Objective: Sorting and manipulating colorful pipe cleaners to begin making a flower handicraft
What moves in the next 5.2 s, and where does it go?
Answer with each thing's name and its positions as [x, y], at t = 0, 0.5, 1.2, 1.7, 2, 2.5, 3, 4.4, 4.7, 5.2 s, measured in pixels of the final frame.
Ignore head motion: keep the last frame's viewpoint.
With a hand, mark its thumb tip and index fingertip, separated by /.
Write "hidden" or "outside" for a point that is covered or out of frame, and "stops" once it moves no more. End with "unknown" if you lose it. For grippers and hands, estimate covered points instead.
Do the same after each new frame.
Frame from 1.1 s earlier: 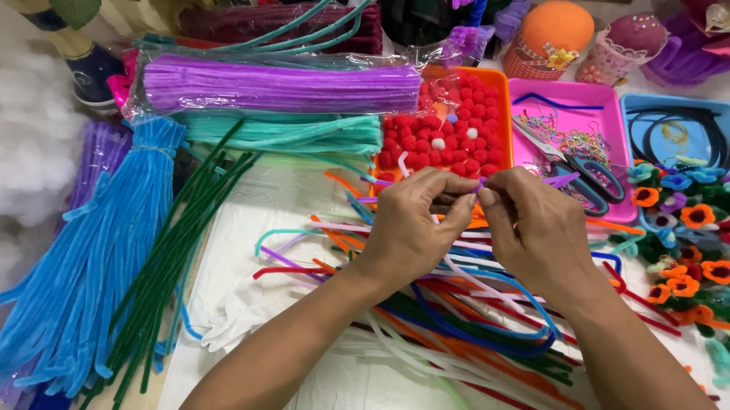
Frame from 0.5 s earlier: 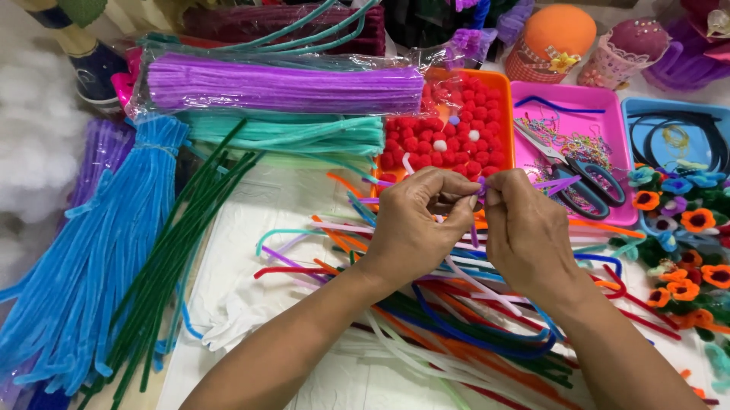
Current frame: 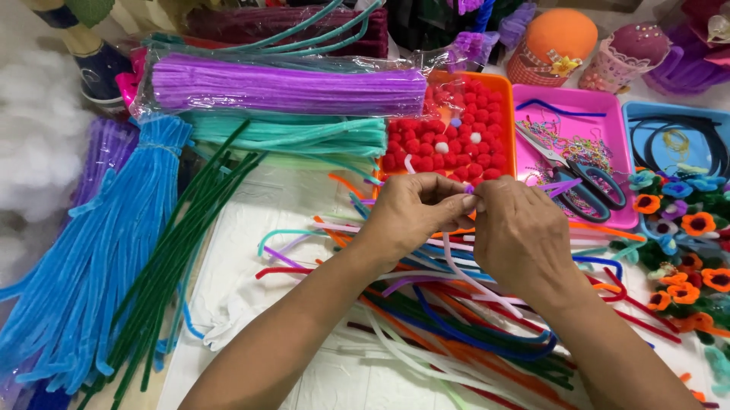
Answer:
purple pipe cleaner: [470, 190] [472, 189] [471, 183] [472, 185] [462, 176] [468, 186] [476, 199] [477, 207] [475, 199] [473, 200]
left hand: [475, 201]/[474, 194] [475, 201]/[473, 185] [472, 192]/[475, 188] [471, 191]/[470, 180] [459, 175]/[463, 160] [465, 187]/[471, 173] [472, 203]/[480, 187] [476, 201]/[466, 205] [472, 190]/[471, 178] [469, 192]/[472, 188]
right hand: [485, 200]/[480, 200] [489, 198]/[485, 198] [483, 200]/[481, 198] [492, 189]/[483, 185] [472, 200]/[471, 199] [481, 197]/[474, 199] [485, 203]/[477, 215] [484, 204]/[492, 218] [488, 200]/[481, 203] [485, 198]/[468, 209]

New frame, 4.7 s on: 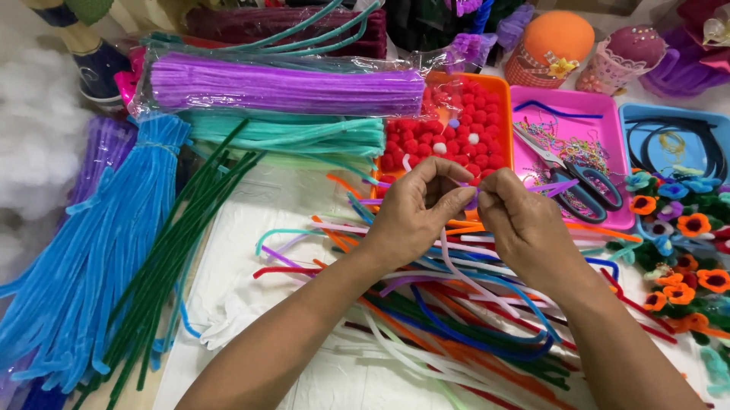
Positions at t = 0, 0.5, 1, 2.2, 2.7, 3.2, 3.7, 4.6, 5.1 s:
purple pipe cleaner: [473, 198] [472, 200] [470, 203] [469, 198] [467, 193] [467, 201] [458, 200] [462, 207] [471, 207]
left hand: [471, 189]/[470, 178] [467, 191]/[471, 188] [469, 193]/[474, 191] [466, 179]/[462, 191] [465, 185]/[463, 182] [470, 188]/[472, 186] [462, 180]/[458, 190] [449, 219]/[463, 198] [474, 216]/[471, 208]
right hand: [486, 199]/[479, 203] [483, 197]/[467, 209] [479, 203]/[465, 213] [481, 205]/[474, 211] [489, 191]/[477, 188] [485, 201]/[480, 199] [475, 209]/[472, 211] [481, 218]/[482, 212] [486, 220]/[490, 224]

